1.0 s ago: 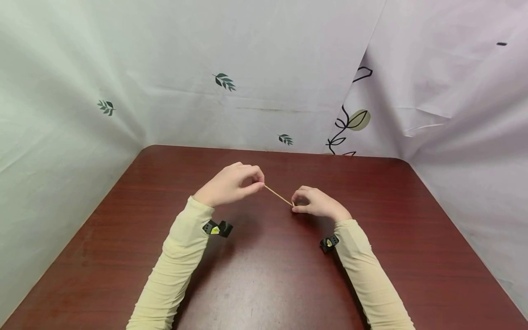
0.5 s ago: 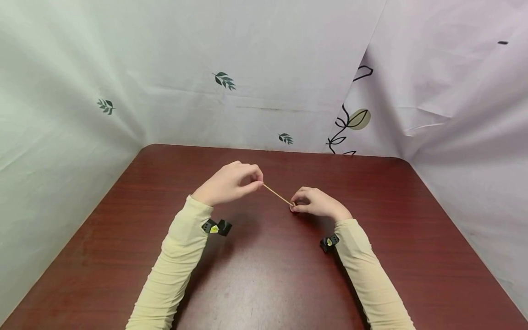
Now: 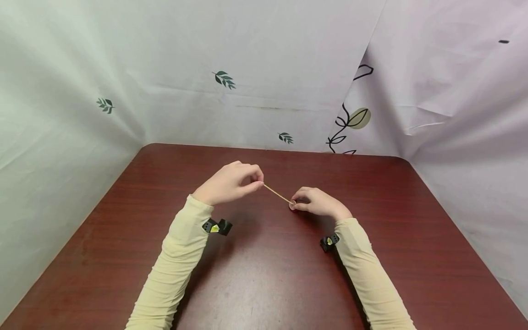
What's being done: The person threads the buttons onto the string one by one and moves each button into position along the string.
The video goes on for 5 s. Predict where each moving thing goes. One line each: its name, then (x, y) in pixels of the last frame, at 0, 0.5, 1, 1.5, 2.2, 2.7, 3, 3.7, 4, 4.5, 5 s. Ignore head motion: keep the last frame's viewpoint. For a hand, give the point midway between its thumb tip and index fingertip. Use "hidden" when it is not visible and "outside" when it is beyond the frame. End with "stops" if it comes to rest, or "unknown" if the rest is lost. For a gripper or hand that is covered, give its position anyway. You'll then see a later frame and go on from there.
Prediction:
yellow string threaded with pink and red buttons: (289, 202) (290, 208) (295, 208) (296, 208) (297, 207) (306, 205) (316, 198) (314, 188) (302, 186) (296, 196) (283, 199)
left hand: (256, 186) (257, 187) (257, 188) (256, 187) (254, 188) (252, 189) (252, 190) (247, 201) (249, 207) (246, 205) (254, 182)
right hand: (288, 208) (294, 204) (306, 197) (322, 201) (322, 197) (328, 181) (332, 172) (352, 153) (362, 151) (350, 157) (332, 170)

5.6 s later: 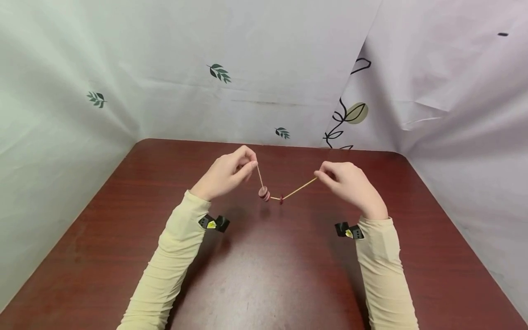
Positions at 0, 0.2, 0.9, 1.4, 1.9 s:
left hand: (251, 166) (254, 164) (241, 174) (228, 181) (224, 189)
right hand: (317, 178) (313, 184) (321, 185) (325, 192) (327, 197)

